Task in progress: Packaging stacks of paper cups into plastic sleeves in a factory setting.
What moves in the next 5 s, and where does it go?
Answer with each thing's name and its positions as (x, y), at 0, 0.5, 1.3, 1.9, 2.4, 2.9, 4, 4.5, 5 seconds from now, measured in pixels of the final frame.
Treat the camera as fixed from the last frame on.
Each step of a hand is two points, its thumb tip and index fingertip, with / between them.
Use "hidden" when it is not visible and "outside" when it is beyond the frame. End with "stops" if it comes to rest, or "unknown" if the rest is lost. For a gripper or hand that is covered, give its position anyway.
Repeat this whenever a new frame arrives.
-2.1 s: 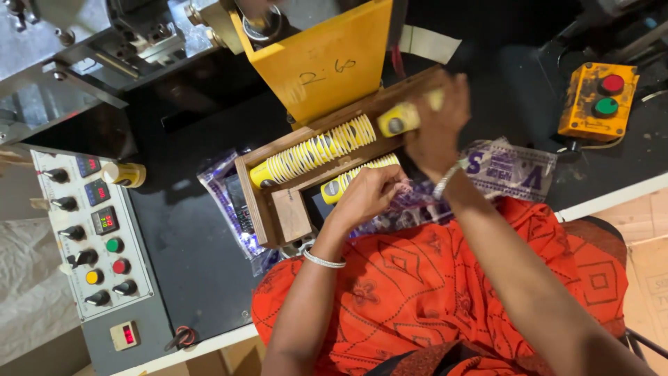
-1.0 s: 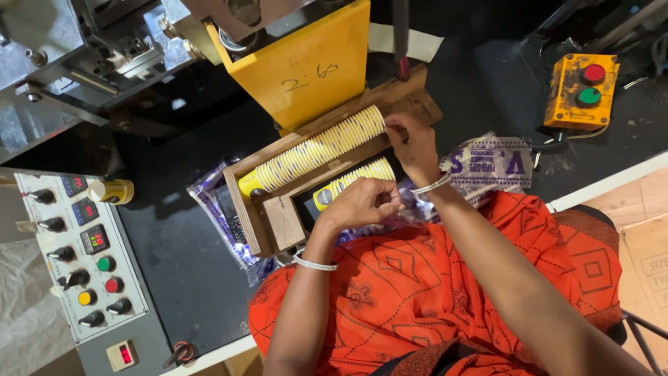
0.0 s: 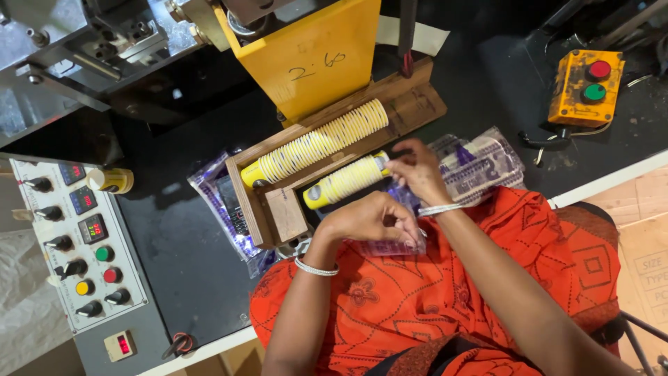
long stack of yellow paper cups: (315, 144) (315, 144) (333, 150) (481, 341) (496, 360) (459, 281) outside outside outside
short stack of yellow paper cups: (347, 181) (324, 202) stops
purple-printed clear plastic sleeve: (417, 198) (363, 204) (321, 182) (467, 280) (447, 259) (447, 241) outside outside outside
left hand: (411, 244)/(416, 239) (327, 194)/(327, 188) (276, 161)/(275, 163) (474, 252)/(464, 245) (458, 252)/(467, 241) (488, 355)/(486, 349) outside outside outside
right hand: (390, 162)/(398, 150) (383, 144)/(396, 130) (391, 171)/(393, 140) (467, 276)/(464, 223) (512, 328)/(450, 281) (473, 278)/(471, 264) outside outside outside

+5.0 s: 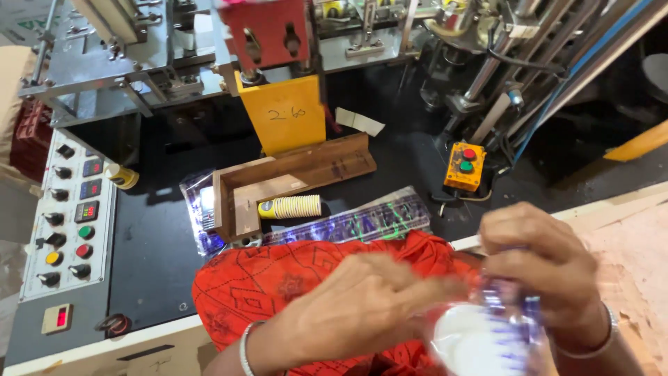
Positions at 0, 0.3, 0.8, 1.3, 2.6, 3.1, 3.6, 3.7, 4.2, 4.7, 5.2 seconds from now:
long stack of yellow paper cups: (472, 339) (490, 332) (438, 159) (415, 233) (386, 273) (393, 270) (388, 280) (390, 289) (388, 292) (398, 293) (366, 282)
purple-printed clear plastic sleeve: (491, 329) (496, 317) (445, 175) (415, 226) (387, 266) (389, 267) (388, 276) (390, 285) (388, 288) (399, 289) (366, 282)
left hand: (425, 337)/(462, 271) (431, 318)/(456, 286) (418, 271)/(417, 274) (361, 166)/(376, 194) (391, 254)/(387, 244) (395, 264)/(375, 265) (382, 238)/(378, 237) (393, 243)/(387, 237) (396, 265)/(381, 258) (404, 273)/(390, 268) (336, 289)/(347, 250)
right hand: (476, 282)/(491, 259) (488, 283)/(504, 272) (478, 214)/(486, 213) (439, 181)/(436, 176) (414, 244)/(411, 236) (377, 303)/(389, 222) (373, 297)/(392, 242) (401, 272)/(406, 248) (419, 276)/(425, 284) (426, 260)/(433, 272) (397, 251)/(398, 267)

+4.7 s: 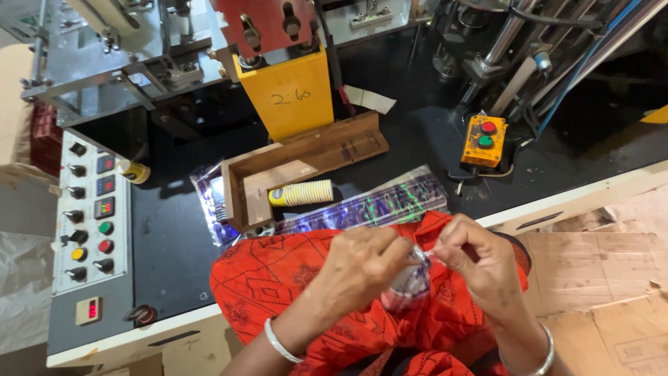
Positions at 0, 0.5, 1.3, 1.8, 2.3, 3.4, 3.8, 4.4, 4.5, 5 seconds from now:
long stack of yellow paper cups: (407, 282) (375, 270) (368, 279) (375, 284) (364, 267) hidden hidden hidden hidden hidden
short stack of yellow paper cups: (301, 193) (301, 193) (305, 205) (309, 166) (276, 175) stops
purple-printed clear plastic sleeve: (408, 278) (375, 270) (368, 279) (375, 284) (364, 267) hidden hidden hidden hidden hidden
purple-printed clear plastic sleeve: hidden hidden hidden hidden hidden (367, 195) (367, 195) (367, 185) (364, 178) (324, 162)
left hand: (413, 262)/(398, 256) (345, 277)/(356, 236) (369, 312)/(388, 283) (373, 316)/(397, 276) (365, 299)/(384, 268) (258, 249)/(251, 239) (362, 218)/(360, 199) (362, 227)/(372, 199) (366, 224)/(372, 200) (383, 211)/(382, 206)
right hand: (437, 247)/(444, 260) (407, 238)/(408, 254) (327, 222)/(319, 193) (341, 169)/(364, 158) (339, 196)/(343, 170) (408, 208)/(426, 190) (434, 221)/(441, 209) (452, 219)/(454, 220) (449, 214)/(451, 215) (391, 219)/(402, 218)

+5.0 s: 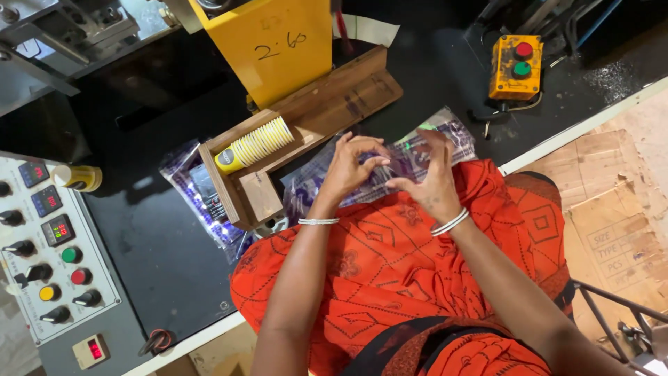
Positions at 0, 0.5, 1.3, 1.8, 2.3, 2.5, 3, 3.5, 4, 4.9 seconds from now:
purple-printed clear plastic sleeve: (384, 167) (357, 170) (320, 180) (314, 179) (328, 162) (304, 163) (340, 149) (414, 159) (375, 166) (328, 174)
left hand: (388, 163)/(384, 157) (388, 157)/(375, 153) (381, 165)/(376, 157) (376, 163)/(372, 157) (365, 151)/(363, 150) (348, 135)/(344, 135) (297, 117)/(299, 120) (330, 122)/(327, 123) (355, 139)/(352, 141) (348, 132)/(345, 136)
right hand: (399, 172)/(410, 168) (396, 170)/(415, 182) (391, 158)/(394, 147) (390, 156)/(390, 150) (412, 144)/(409, 140) (393, 160)/(394, 144) (463, 151)/(465, 148) (530, 142)/(540, 140) (370, 174)/(375, 121) (372, 170)/(377, 171)

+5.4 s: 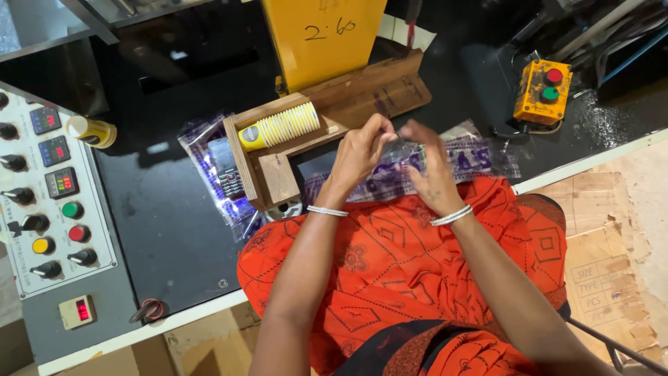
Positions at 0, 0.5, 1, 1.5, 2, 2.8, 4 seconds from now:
purple-printed clear plastic sleeve: (457, 160) (445, 162) (471, 177) (462, 174) (450, 174) (444, 165) (452, 178)
left hand: (394, 131)/(385, 129) (375, 123)/(372, 123) (388, 146)/(394, 137) (383, 168)/(396, 164) (385, 154)/(394, 142) (368, 144)/(379, 130) (383, 159)/(387, 160)
right hand: (398, 166)/(410, 132) (448, 158)/(450, 156) (456, 154)/(461, 156) (450, 153)/(456, 155) (450, 154)/(453, 153) (480, 176)/(480, 172) (442, 182)/(445, 181)

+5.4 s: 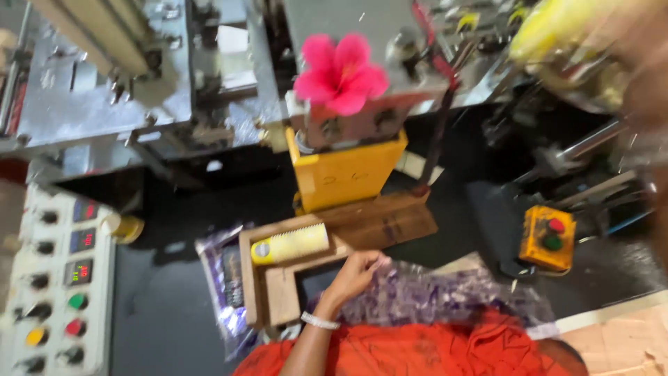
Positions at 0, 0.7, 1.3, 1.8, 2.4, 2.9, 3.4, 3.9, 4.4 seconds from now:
short stack of yellow paper cups: (289, 244) (289, 244) (289, 244) (290, 224) (279, 231) (289, 226) stops
purple-printed clear plastic sleeve: (459, 292) (476, 287) (473, 279) (460, 267) (456, 275) (459, 284) (437, 281) (430, 274) (440, 276)
long stack of yellow paper cups: hidden (450, 196) (371, 205) (362, 204) (352, 214) stops
small stack of yellow paper cups: hidden hidden hidden hidden hidden (438, 233) (305, 272) stops
left hand: (386, 263)/(388, 268) (397, 289)/(394, 287) (393, 278)/(389, 275) (380, 242)/(375, 238) (369, 252)/(366, 253) (412, 291)/(407, 288) (380, 264)/(364, 262) (357, 246)/(356, 244) (367, 251)/(358, 255)

